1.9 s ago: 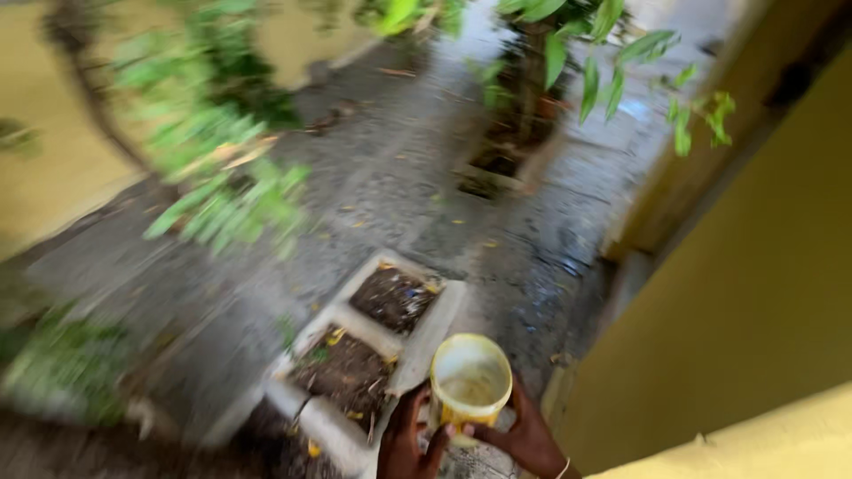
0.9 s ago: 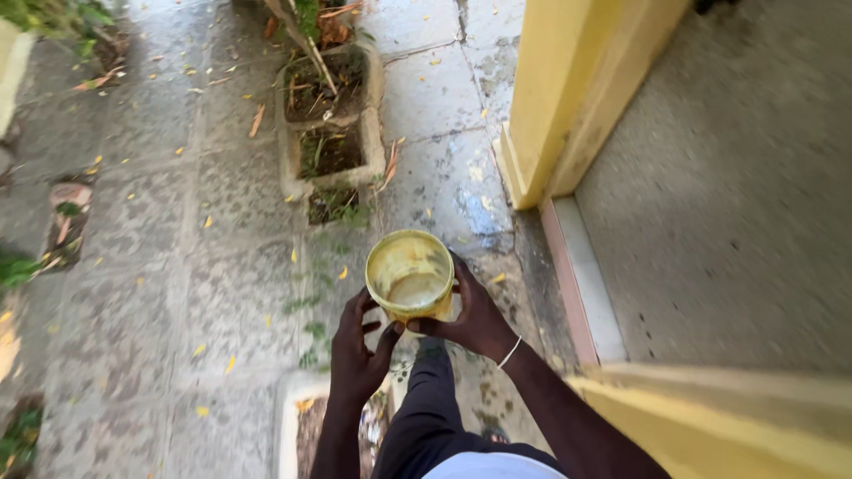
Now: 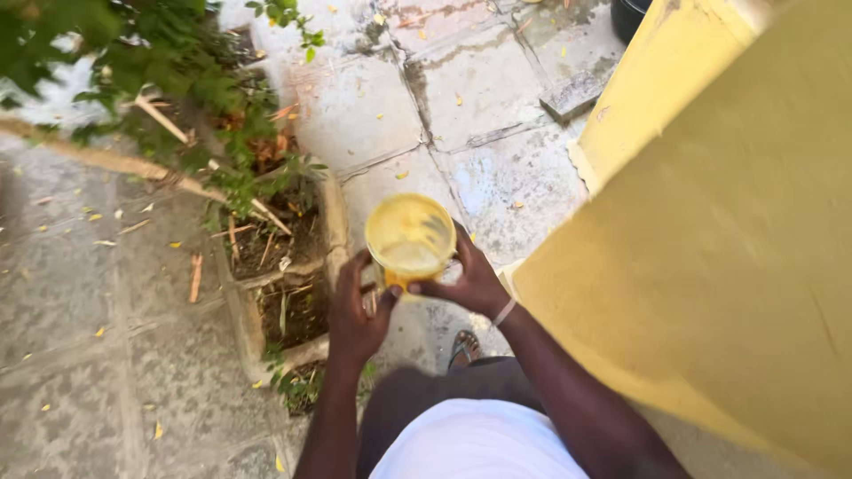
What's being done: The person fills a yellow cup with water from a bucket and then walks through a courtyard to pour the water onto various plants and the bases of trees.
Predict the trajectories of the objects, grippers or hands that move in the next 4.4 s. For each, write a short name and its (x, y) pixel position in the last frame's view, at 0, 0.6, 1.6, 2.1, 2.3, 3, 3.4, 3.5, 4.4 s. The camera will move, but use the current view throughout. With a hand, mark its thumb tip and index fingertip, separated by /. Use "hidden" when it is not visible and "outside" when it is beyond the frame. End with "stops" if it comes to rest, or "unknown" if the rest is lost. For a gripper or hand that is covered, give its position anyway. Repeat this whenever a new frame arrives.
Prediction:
yellow plastic cup: (410, 243) (449, 5) outside outside outside outside (644, 16) (644, 20) outside
left hand: (396, 279)/(367, 242) (427, 30)/outside outside outside outside outside (632, 17)/(637, 9) (629, 22)/(635, 15) outside
right hand: (411, 291)/(428, 217) (442, 24)/outside outside outside outside outside/(657, 5) (643, 4)/(650, 28) (643, 7)/(651, 30) outside

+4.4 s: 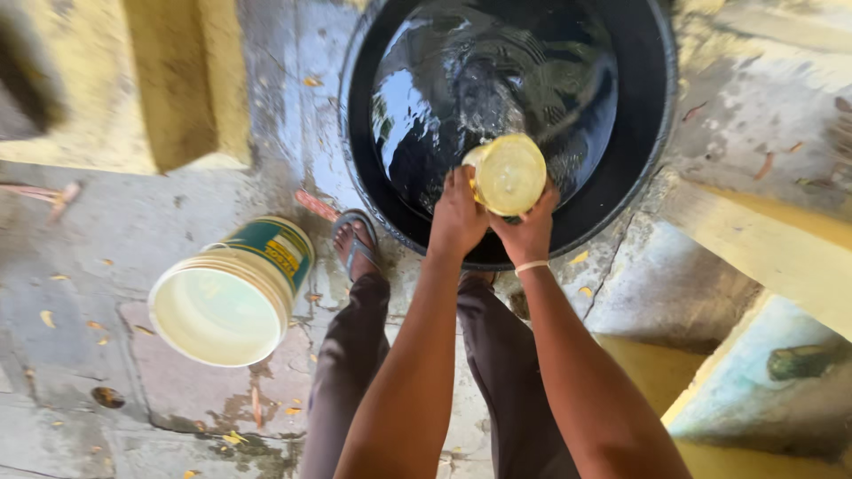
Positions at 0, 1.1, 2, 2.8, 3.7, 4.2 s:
yellow plastic cup: (507, 174) outside outside outside outside outside
left hand: (475, 198)/(470, 171) outside outside outside outside outside
right hand: (483, 207)/(537, 170) outside outside outside outside outside

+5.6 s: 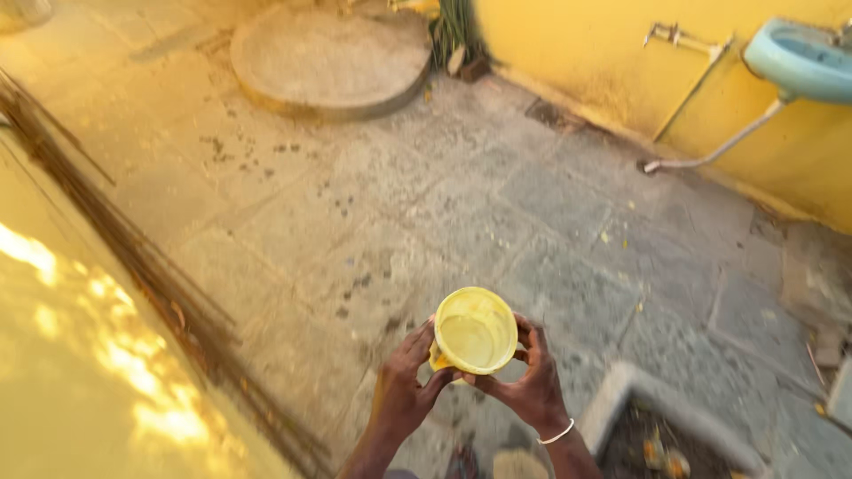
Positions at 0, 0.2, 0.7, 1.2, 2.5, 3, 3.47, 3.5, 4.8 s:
yellow plastic cup: (474, 334) (482, 251) (473, 122) (504, 38) outside outside outside outside outside
left hand: (455, 369)/(434, 315) (465, 281)/(445, 240) (461, 143)/(448, 113) (494, 60)/(484, 35) outside outside outside outside outside
right hand: (469, 371)/(509, 311) (479, 285)/(510, 234) (468, 144)/(497, 117) (501, 47)/(521, 27) outside outside outside outside outside

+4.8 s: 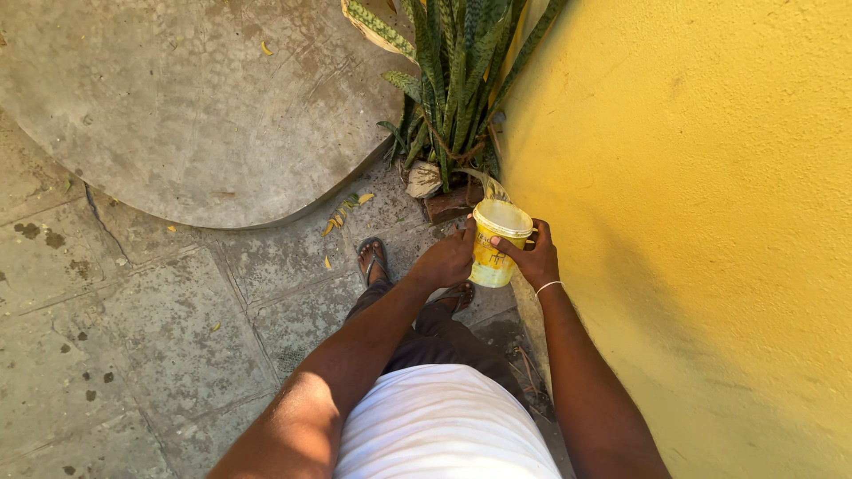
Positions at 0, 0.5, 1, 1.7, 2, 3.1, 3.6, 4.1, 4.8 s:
yellow plastic cup: (498, 241) (500, 242) (503, 243) (502, 247) (503, 245) (522, 234) (424, 405) outside outside
left hand: (468, 259)/(467, 215) (472, 259)/(470, 216) (473, 258)/(472, 215) (472, 261)/(473, 218) (472, 261)/(473, 220) (486, 216)/(504, 189) (397, 381)/(441, 375) outside outside
right hand: (494, 241)/(527, 223) (497, 238)/(528, 224) (501, 236)/(530, 225) (501, 230)/(528, 228) (503, 225)/(530, 227) (552, 222)/(555, 218) (408, 411)/(448, 417) outside outside

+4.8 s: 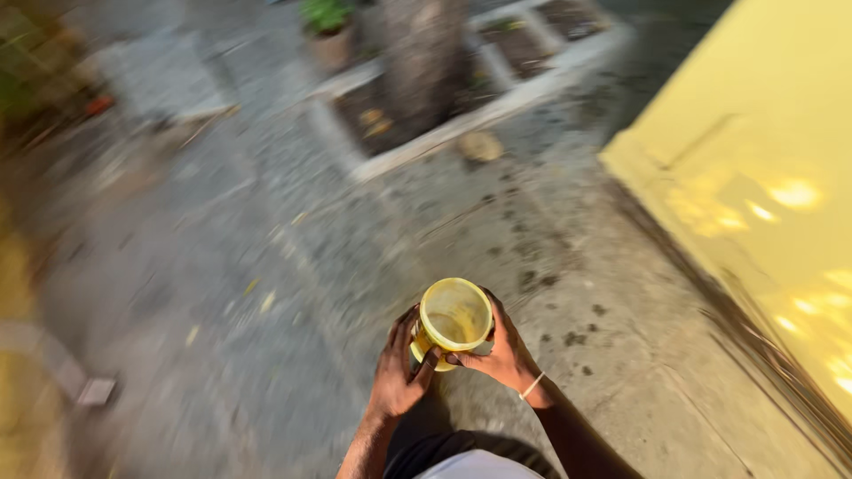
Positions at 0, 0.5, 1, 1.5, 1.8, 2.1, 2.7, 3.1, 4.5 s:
yellow plastic cup: (453, 321) (567, 163) outside outside outside outside outside outside outside
left hand: (439, 352)/(419, 308) (547, 164)/(551, 136) outside outside outside outside outside outside outside
right hand: (450, 359)/(476, 287) (548, 186)/(594, 166) outside outside outside outside outside outside outside

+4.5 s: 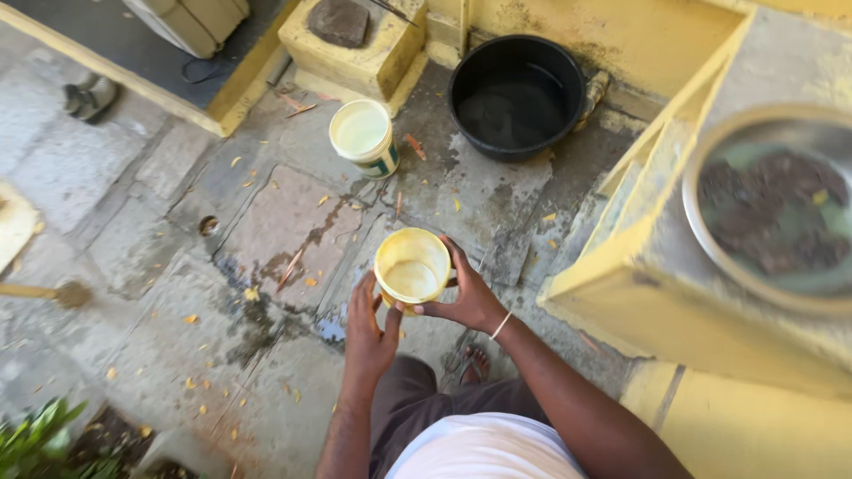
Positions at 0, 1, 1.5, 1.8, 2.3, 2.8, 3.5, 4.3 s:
yellow plastic cup: (413, 270) (472, 66) (493, 98) (501, 126) (507, 146) (505, 146) (515, 76) (535, 11)
left hand: (399, 305)/(375, 273) (456, 67)/(455, 51) (482, 109)/(475, 89) (495, 137)/(487, 121) (498, 155)/(492, 141) (495, 158)/(493, 149) (492, 76)/(496, 64) (505, 36)/(537, 5)
right hand: (416, 311)/(444, 235) (464, 74)/(508, 60) (487, 98)/(519, 94) (494, 124)/(520, 128) (497, 143)/(524, 147) (492, 138)/(519, 137) (498, 94)/(539, 77) outside/(570, 1)

